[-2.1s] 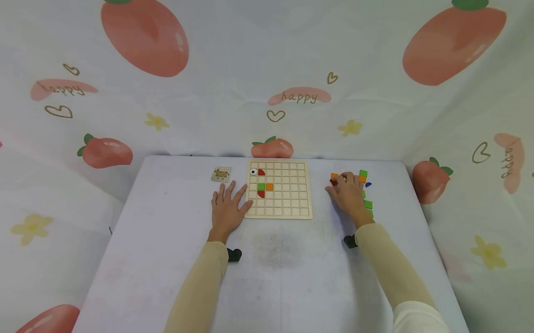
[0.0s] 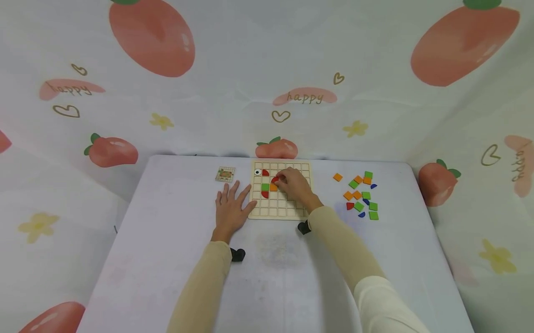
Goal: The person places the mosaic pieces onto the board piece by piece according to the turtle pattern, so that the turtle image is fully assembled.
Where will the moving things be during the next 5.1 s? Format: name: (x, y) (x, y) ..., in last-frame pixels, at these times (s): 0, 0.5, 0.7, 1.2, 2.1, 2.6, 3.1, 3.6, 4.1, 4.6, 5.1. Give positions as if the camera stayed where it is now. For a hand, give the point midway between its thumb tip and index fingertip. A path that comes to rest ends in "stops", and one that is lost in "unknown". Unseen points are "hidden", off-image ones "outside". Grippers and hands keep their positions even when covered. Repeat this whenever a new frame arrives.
orange square tile: (338, 177) (338, 177) (338, 177) (338, 177) (338, 177) (338, 177) (335, 179) (325, 178) (296, 175) (272, 177) (265, 178)
right hand: (273, 180) (272, 180) (272, 180) (280, 179) (315, 176) (333, 177) (335, 181) (325, 180) (296, 176) (271, 178) (263, 178)

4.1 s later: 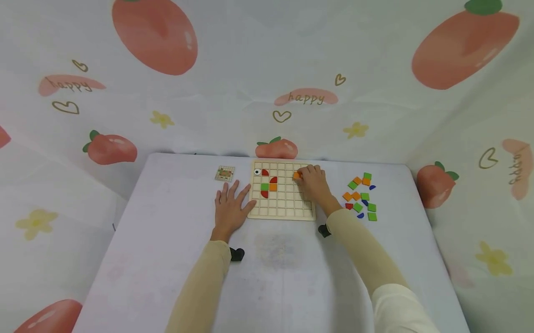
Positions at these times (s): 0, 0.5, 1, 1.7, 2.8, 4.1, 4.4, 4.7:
orange square tile: (296, 175) (272, 177) (265, 178) stops
right hand: (296, 176) (271, 177) (263, 178) (263, 179) (293, 175) (345, 196) stops

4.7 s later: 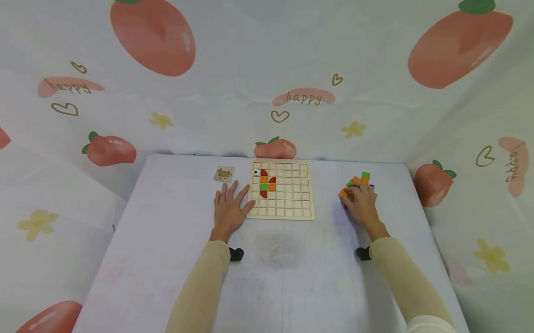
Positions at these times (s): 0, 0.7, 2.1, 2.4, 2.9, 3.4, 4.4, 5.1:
orange square tile: (343, 193) (314, 184) (260, 176) (256, 177) stops
right hand: (342, 194) (311, 185) (256, 177) (252, 178) (254, 179) (257, 177) (294, 180) (330, 181)

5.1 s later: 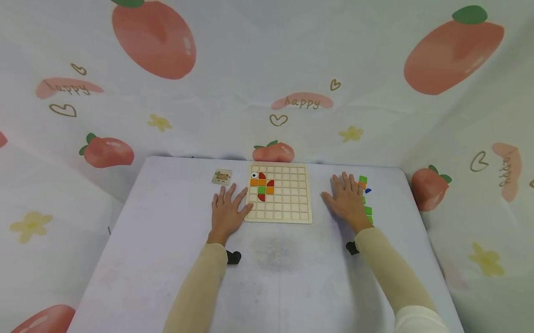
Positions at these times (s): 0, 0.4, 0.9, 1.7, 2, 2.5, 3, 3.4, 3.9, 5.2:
green square tile: (348, 188) (348, 188) (347, 190) (332, 190) (322, 190) (297, 190) (281, 193) (271, 196) stops
right hand: (328, 184) (342, 188) (346, 191) (330, 188) (320, 189) (294, 190) (277, 194) (267, 198) (265, 199) (301, 192)

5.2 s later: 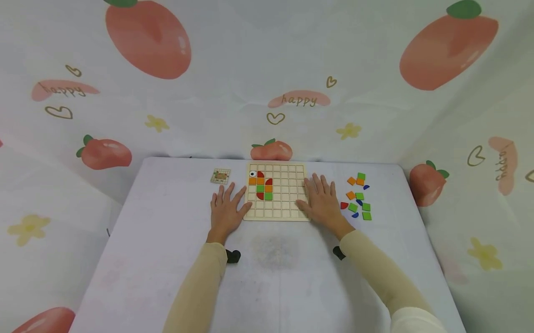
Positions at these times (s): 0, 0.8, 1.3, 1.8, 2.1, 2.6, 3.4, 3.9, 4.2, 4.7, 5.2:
orange square tile: (350, 195) (350, 195) (350, 194) (346, 192) (334, 187) (309, 185) (278, 183) stops
right hand: (299, 190) (345, 191) (352, 196) (346, 193) (333, 187) (308, 185) (275, 184) (273, 183) (273, 183) (276, 182) (293, 180)

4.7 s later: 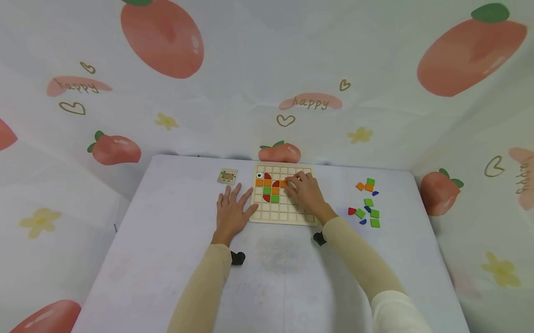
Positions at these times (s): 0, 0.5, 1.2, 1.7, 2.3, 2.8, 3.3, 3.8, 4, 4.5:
orange square tile: (360, 186) (360, 186) hidden hidden (357, 187) (349, 187) (322, 183) (296, 188) (289, 191) (284, 190)
right hand: (283, 185) (301, 183) (333, 183) (349, 184) (359, 189) (349, 189) (322, 184) (295, 189) (288, 191) (283, 191)

